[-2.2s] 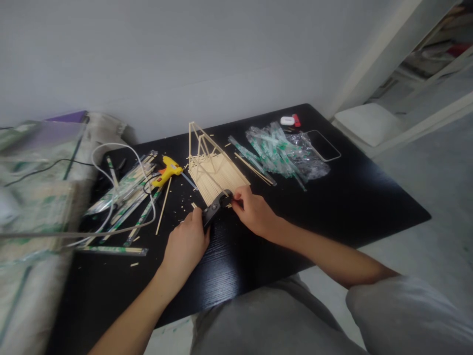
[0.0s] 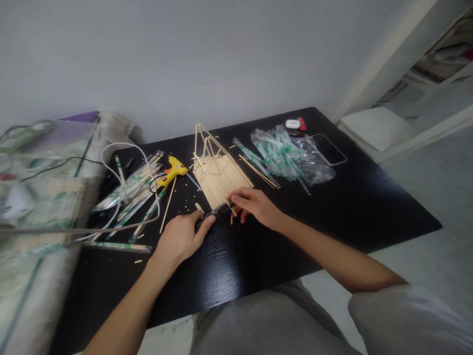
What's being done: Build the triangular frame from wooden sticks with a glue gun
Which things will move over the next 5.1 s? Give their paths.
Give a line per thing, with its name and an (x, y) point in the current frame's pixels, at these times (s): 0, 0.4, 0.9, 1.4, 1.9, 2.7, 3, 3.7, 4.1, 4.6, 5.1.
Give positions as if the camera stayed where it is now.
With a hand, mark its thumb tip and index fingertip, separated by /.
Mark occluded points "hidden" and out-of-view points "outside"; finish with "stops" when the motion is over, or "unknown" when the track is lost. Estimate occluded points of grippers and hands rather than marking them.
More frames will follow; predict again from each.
black cutting pliers: (216, 213) (213, 222) (213, 222) (201, 200) (195, 201) (191, 197) (182, 193) (207, 205) (205, 204) (214, 209) (215, 210)
thin wooden stick: (218, 187) (226, 193) (227, 192) (229, 194) (212, 219) (211, 218) (210, 210) (230, 201) (240, 224) (247, 226) (248, 228)
left hand: (212, 216)/(205, 225) (220, 224)/(204, 233) (219, 223)/(201, 231) (207, 208)/(201, 217) (212, 210)/(211, 217) (209, 207)/(210, 213) (201, 203)/(202, 204) (217, 215)/(214, 223) (204, 212)/(203, 207) (208, 218)/(208, 210) (207, 219)/(205, 217)
right hand: (230, 201)/(228, 201) (227, 208)/(226, 213) (228, 206)/(227, 211) (225, 213)/(223, 215) (222, 241)/(219, 233) (221, 246)/(218, 234) (219, 227)/(221, 231) (240, 186)/(240, 188) (230, 205)/(225, 204) (229, 208)/(230, 216) (228, 210)/(228, 216)

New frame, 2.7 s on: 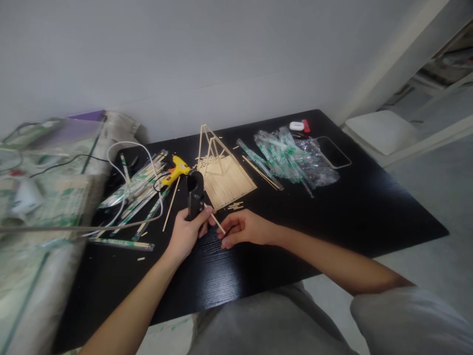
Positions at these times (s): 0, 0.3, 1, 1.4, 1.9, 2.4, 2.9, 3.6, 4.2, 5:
black cutting pliers: (195, 196) (186, 192) (211, 204) (209, 203) (217, 208) (218, 209) (217, 209) (218, 209) (217, 209) (213, 206)
thin wooden stick: (214, 218) (213, 210) (233, 202) (243, 224) (250, 226) stops
left hand: (212, 206)/(212, 213) (205, 202)/(205, 203) (220, 215)/(217, 223) (207, 211)/(206, 206) (211, 218)/(211, 209) (209, 219)/(207, 216) (210, 218)/(208, 215) (212, 217)/(210, 210) (209, 216)/(207, 208) (206, 215)/(205, 210)
right hand: (224, 245)/(220, 234) (222, 227)/(223, 230) (244, 186)/(243, 188) (234, 205)/(228, 204) (233, 208)/(233, 216) (231, 210)/(231, 216) (231, 211)/(231, 214) (232, 208)/(234, 216) (232, 209)/(236, 220) (231, 208)/(229, 214)

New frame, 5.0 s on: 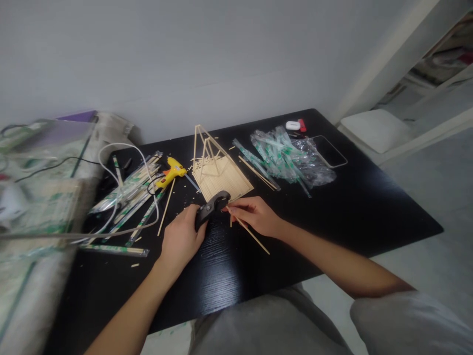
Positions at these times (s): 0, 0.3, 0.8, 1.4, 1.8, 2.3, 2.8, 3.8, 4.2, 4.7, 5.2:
black cutting pliers: (210, 208) (213, 210) (214, 210) (214, 210) (205, 207) (197, 205) (153, 195) (189, 196) (188, 195) (187, 199) (213, 222)
thin wooden stick: (249, 231) (249, 231) (249, 230) (248, 229) (234, 232) (226, 206) (199, 209) (214, 231) (214, 234) (221, 220) (224, 203)
left hand: (203, 218)/(201, 212) (206, 219)/(205, 212) (205, 221)/(204, 215) (206, 221)/(205, 216) (210, 214)/(206, 223) (212, 219)/(210, 220) (186, 202)/(185, 205) (209, 210)/(206, 215) (208, 209)/(204, 213) (210, 213)/(203, 205) (225, 235)/(223, 214)
right hand: (227, 210)/(225, 217) (227, 211)/(232, 222) (227, 211)/(233, 224) (228, 212)/(233, 223) (228, 212)/(227, 212) (233, 198)/(240, 196) (229, 230)/(225, 218) (223, 251)/(221, 242) (226, 261)/(225, 254) (223, 240)/(219, 224) (223, 229)/(220, 216)

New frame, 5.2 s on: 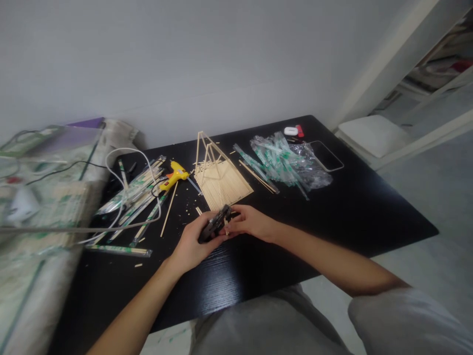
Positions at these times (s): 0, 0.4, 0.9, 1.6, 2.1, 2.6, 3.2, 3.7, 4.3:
black cutting pliers: (214, 224) (215, 226) (216, 227) (205, 210) (204, 207) (202, 206) (218, 229) (201, 210) (209, 212)
thin wooden stick: (225, 205) (223, 202) (222, 202) (221, 210) (215, 212) (215, 215) (220, 197) (226, 187) (214, 188)
left hand: (226, 236)/(224, 216) (225, 238)/(225, 218) (226, 237)/(223, 219) (222, 225)/(216, 221) (224, 225)/(215, 221) (222, 222)/(213, 218) (220, 235)/(221, 219) (202, 218)/(200, 208) (203, 221)/(203, 210)
right hand: (224, 230)/(221, 217) (224, 232)/(222, 219) (223, 233)/(223, 217) (222, 235)/(223, 215) (221, 236)/(221, 220) (218, 234)/(219, 238) (221, 228)/(220, 231) (228, 210)/(229, 217) (231, 210)/(230, 213)

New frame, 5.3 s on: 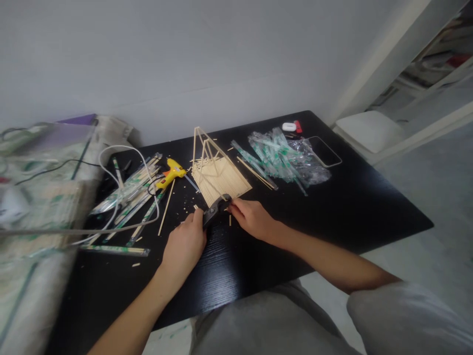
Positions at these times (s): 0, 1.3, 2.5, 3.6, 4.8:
black cutting pliers: (214, 210) (207, 211) (200, 204) (196, 202) (216, 231)
thin wooden stick: (211, 184) (211, 189) (227, 191) (215, 228) (218, 200)
left hand: (201, 225)/(201, 223) (205, 214)/(193, 224) (204, 210)/(193, 223) (215, 216)/(210, 221) (219, 237)/(223, 224)
right hand: (229, 207)/(229, 212) (232, 210)/(228, 210) (226, 205)/(226, 210) (221, 239)/(215, 229) (224, 231)/(221, 216)

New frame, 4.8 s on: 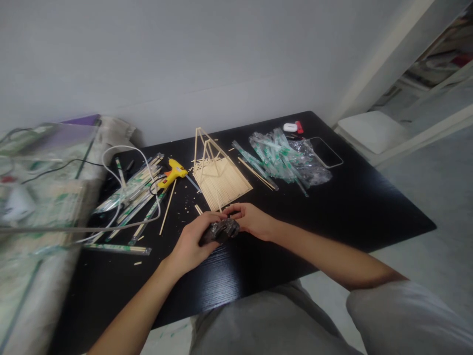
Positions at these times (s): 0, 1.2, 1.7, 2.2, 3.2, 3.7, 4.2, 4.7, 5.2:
black cutting pliers: (218, 231) (204, 208) (211, 212) (213, 212) (216, 212) (215, 210) (209, 210) (210, 222) (212, 218)
thin wooden stick: (220, 200) (224, 186) (222, 191) (222, 192) (220, 193) (219, 191) (220, 197) (226, 201) (228, 199)
left hand: (220, 237)/(224, 224) (195, 218)/(193, 210) (204, 221)/(200, 214) (207, 222)/(202, 219) (202, 225)/(201, 225) (201, 223)/(201, 219) (209, 217)/(196, 219) (214, 220)/(203, 228) (215, 219)/(198, 228)
right hand: (225, 230)/(222, 216) (228, 214)/(227, 201) (232, 210)/(231, 191) (233, 208)/(233, 193) (234, 210)/(234, 199) (230, 210)/(232, 202) (229, 216)/(230, 211) (227, 211)/(224, 211) (227, 213)/(226, 211)

